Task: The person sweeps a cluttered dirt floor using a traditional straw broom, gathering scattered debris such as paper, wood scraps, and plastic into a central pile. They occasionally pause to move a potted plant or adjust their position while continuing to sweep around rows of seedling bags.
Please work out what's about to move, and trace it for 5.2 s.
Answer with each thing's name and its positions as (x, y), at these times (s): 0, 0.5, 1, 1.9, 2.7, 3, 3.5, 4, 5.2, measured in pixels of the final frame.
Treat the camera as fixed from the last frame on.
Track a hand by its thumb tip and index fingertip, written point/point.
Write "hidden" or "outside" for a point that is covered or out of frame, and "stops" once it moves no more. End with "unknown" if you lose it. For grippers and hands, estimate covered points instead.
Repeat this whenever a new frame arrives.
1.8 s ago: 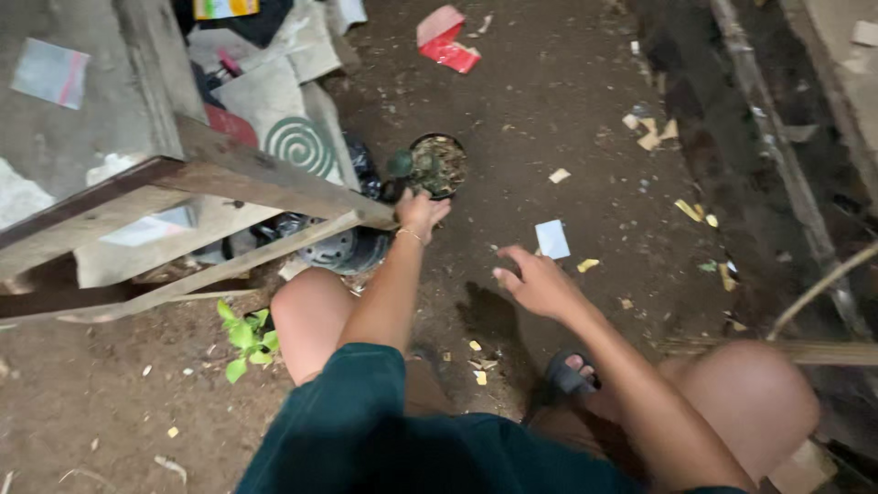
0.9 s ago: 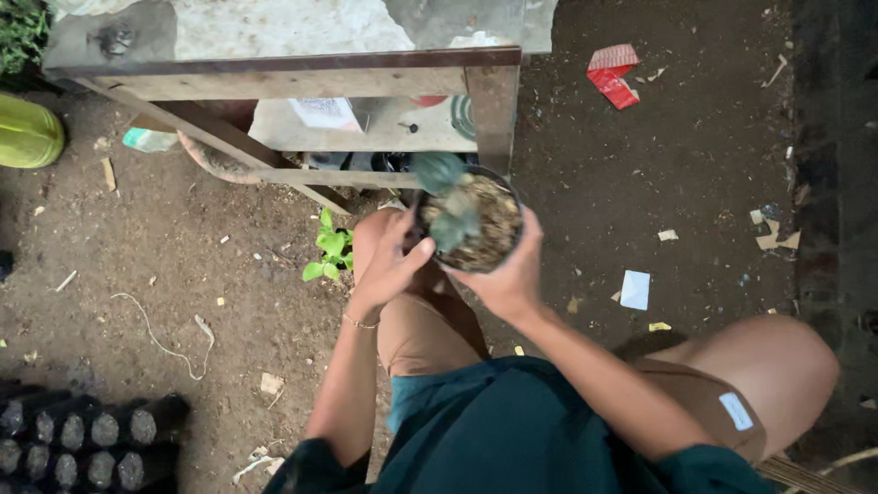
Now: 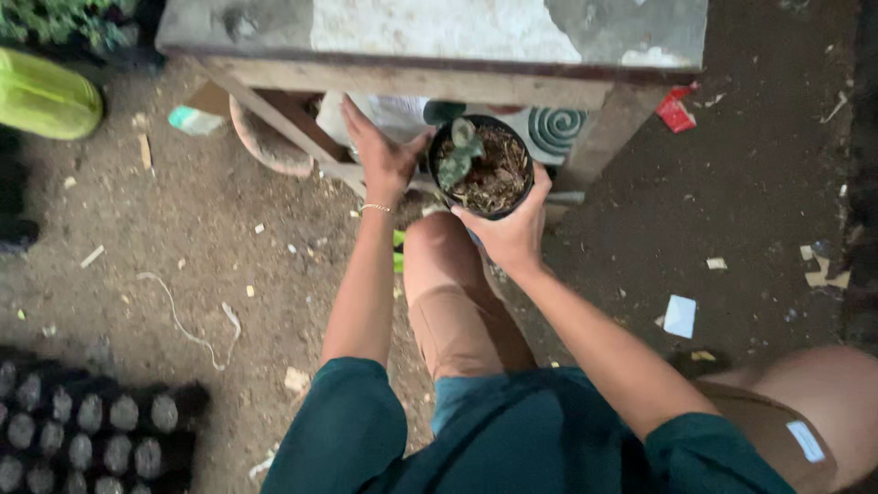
small plant in black pot: (481, 167) (444, 141) (402, 132) hidden hidden hidden hidden hidden hidden
left hand: (429, 129)/(348, 92) (361, 102)/(311, 77) (376, 131)/(318, 117) (796, 275)/(816, 270) outside outside outside outside outside
right hand: (456, 209)/(531, 159) (406, 148)/(491, 81) (567, 286)/(564, 296) outside outside outside outside outside unknown

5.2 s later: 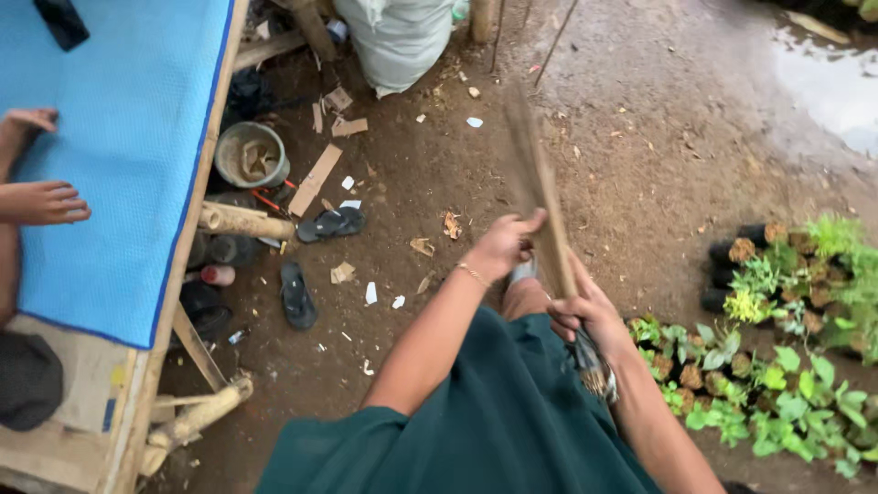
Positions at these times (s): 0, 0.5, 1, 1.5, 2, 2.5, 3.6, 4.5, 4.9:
straw hand broom: (554, 247) (495, 170) (455, 228) (430, 256) (458, 227) (366, 95) (362, 119) (404, 153) (378, 222)
left hand: (542, 209)/(548, 222) (435, 219)/(445, 219) (438, 259)/(448, 257) (399, 296)/(403, 289) (422, 298)/(430, 297) (379, 250)/(374, 248) (410, 228)/(395, 224) (384, 232)/(365, 225) (387, 236)/(383, 234)
right hand: (558, 307)/(560, 248) (528, 200)/(501, 167) (509, 225)/(462, 221) (473, 259)/(440, 248) (476, 235)/(460, 225) (395, 114)/(401, 108) (394, 121)/(364, 120) (430, 136)/(412, 136) (343, 204)/(341, 203)

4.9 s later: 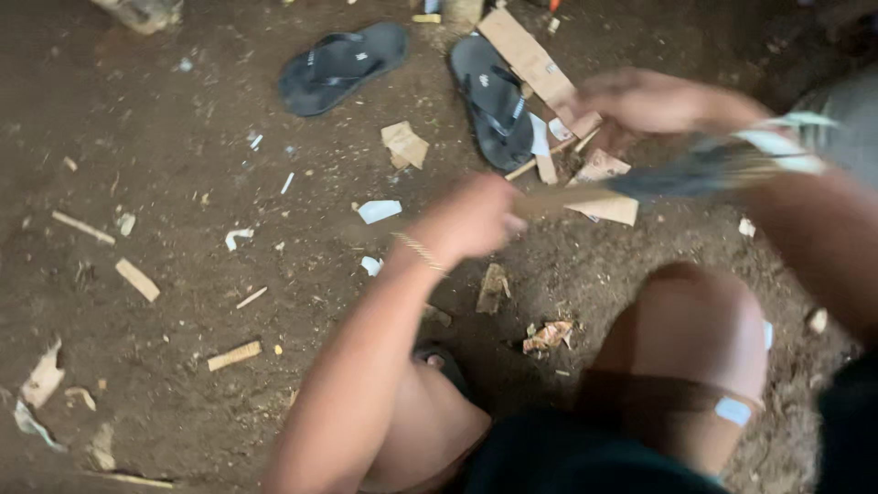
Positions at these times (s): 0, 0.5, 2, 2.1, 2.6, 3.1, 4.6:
straw hand broom: (549, 202) (242, 303) (610, 171) (688, 125) (579, 208) (618, 181) (433, 240)
black flip-flop: (491, 103) (441, 118) hidden hidden hidden hidden hidden
long cardboard strip: (535, 69) (535, 69) (535, 69) (535, 69) (537, 70) (539, 123) (463, 210)
long thin bent strip: (658, 89) (658, 89) (658, 89) (658, 89) (658, 89) (556, 64) (374, 62)
left hand: (520, 229)/(520, 218) (374, 274)/(366, 269) (590, 182)/(612, 136) (599, 170)/(625, 119) (572, 188)/(573, 148) (485, 76)/(479, 64) (441, 127)/(424, 89)
right hand: (572, 112)/(565, 109) (417, 134)/(407, 73) (670, 251)/(642, 184) (724, 221)/(720, 170) (581, 280)/(586, 267) (632, 225)/(626, 198) (426, 286)/(429, 277)

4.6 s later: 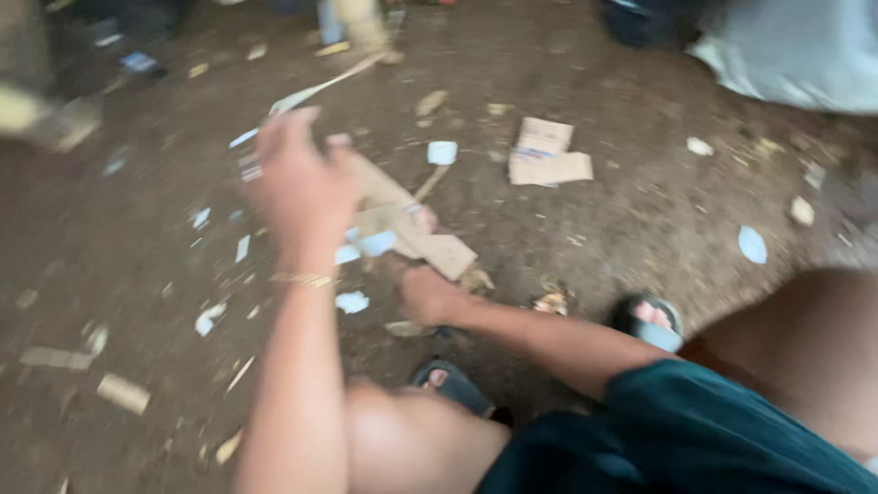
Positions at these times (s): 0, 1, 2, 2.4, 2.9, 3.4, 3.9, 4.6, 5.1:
straw hand broom: (391, 254) (386, 218) (856, 328) (648, 425) (596, 416) (465, 420) (587, 288) (493, 267) (565, 122)
printed cardboard scrap: (543, 137) (543, 137) (543, 137) hidden hidden hidden (500, 179) (238, 405) (238, 405)
short cardboard strip: (551, 169) (551, 169) (551, 169) (551, 169) (551, 169) (551, 169) (518, 206) (202, 399) (202, 399)
crumpled orange scrap: (551, 302) (551, 302) (551, 302) (551, 302) (551, 302) (293, 295) (303, 286) (303, 286) hidden
long thin bent strip: (281, 106) (283, 188) stops
left hand: (341, 142)/(311, 112) (330, 130)/(341, 131) outside/(528, 493) outside outside/(426, 466) outside/(287, 477) (318, 460)/(381, 423) outside/(387, 468) outside/(397, 484)
right hand: (398, 300)/(399, 291) (408, 249)/(385, 250) (855, 390)/(869, 337) outside/(678, 437) (564, 479)/(587, 429) outside/(480, 431) (594, 319)/(567, 264) (503, 339)/(517, 313) (554, 201)/(567, 140)

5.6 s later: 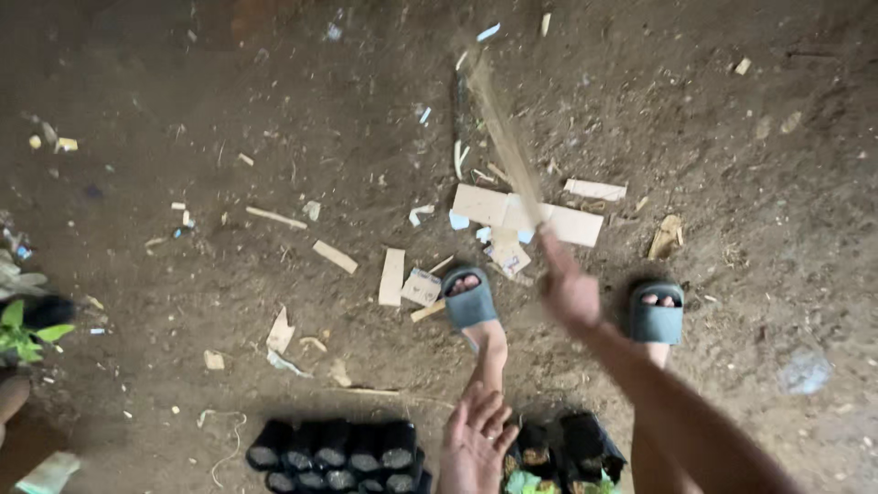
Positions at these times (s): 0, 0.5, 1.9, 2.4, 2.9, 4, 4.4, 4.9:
straw hand broom: (521, 178) outside (392, 82) (507, 102) (369, 97) (617, 296) (386, 331) (314, 326)
long cardboard strip: (527, 215) (527, 215) (527, 215) (527, 215) (527, 215) (527, 215) (176, 203) (45, 156)
blue and black wrapper: hidden hidden hidden hidden hidden (312, 185) (285, 201) (285, 201)
left hand: (455, 405)/(476, 386) (467, 405)/(489, 369) (396, 385)/(405, 373) (368, 372)/(366, 339) (343, 380)/(346, 344) (338, 434)/(346, 415) (314, 454)/(324, 429) (269, 451)/(284, 432)
right hand: (555, 262)/(546, 221) (623, 37)/(637, 4) (406, 151)/(407, 92) (490, 98)/(500, 66) (395, 184)/(378, 113) (584, 336)/(611, 303) (378, 418)/(390, 373) (312, 375)/(323, 360)

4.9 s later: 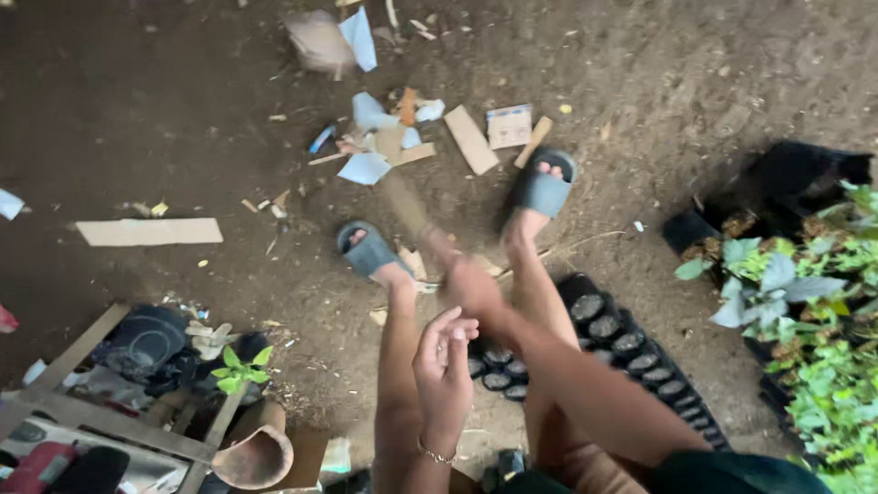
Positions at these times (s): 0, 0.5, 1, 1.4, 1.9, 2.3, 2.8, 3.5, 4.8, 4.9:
straw hand broom: (428, 233) (506, 220) (437, 231) (288, 278) (664, 63) outside outside (503, 39) (345, 174) (383, 117)
printed cardboard scrap: (509, 126) (508, 122) (299, 139) (235, 196) (175, 249) stops
short cardboard strip: (471, 140) (471, 140) (185, 186) (215, 178) stops
crumpled orange scrap: (407, 106) (407, 106) (407, 106) (194, 210) (115, 264) stops
blue and black wrapper: (324, 139) (324, 139) (149, 110) (161, 105) stops
long thin bent strip: outside outside outside outside outside outside outside outside (299, 114) (299, 114)
left hand: (458, 333)/(460, 315) (355, 307)/(352, 268) (204, 389)/(212, 364) (267, 399)/(272, 373) (309, 351)/(308, 324) (430, 262)/(398, 236) (387, 243)/(370, 222) (401, 270)/(383, 250) (278, 288)/(291, 269) (288, 288)/(301, 270)
right hand: (455, 274)/(456, 257) (484, 259)/(496, 228) (424, 277)/(429, 240) (348, 316)/(350, 288) (594, 116)/(652, 83) (651, 60)/(660, 48) (692, 16)/outside (538, 102)/(515, 53) (396, 226)/(377, 185) (412, 179)/(403, 131)

